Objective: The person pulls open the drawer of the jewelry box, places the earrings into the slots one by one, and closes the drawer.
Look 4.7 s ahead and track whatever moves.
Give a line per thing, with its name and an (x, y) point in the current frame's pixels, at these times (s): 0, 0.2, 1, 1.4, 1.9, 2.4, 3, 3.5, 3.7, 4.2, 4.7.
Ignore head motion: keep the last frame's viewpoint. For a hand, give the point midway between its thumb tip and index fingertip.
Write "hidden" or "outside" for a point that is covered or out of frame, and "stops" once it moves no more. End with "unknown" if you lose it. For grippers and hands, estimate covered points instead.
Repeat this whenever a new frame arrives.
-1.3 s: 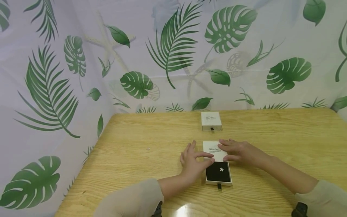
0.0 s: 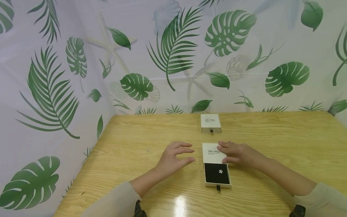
left hand: (198, 152) (194, 150) (173, 141) (166, 141) (158, 143) stops

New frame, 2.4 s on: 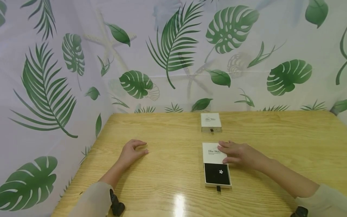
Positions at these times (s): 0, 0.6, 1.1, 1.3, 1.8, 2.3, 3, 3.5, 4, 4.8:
silver flower earring: (147, 149) (147, 149) (147, 148) (147, 146) (147, 145) (148, 145) (151, 147) (158, 149) (165, 152) (181, 158)
left hand: (155, 144) (157, 146) (157, 145) (156, 143) (156, 142) (157, 143) (161, 145) (166, 147) (173, 149) (188, 155)

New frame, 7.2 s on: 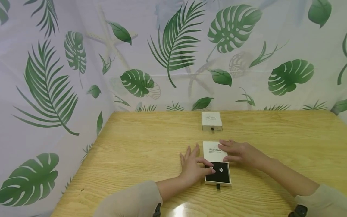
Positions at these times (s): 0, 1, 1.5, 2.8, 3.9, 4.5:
left hand: (216, 164) (215, 164) (215, 165) (212, 159) (223, 188) (226, 182)

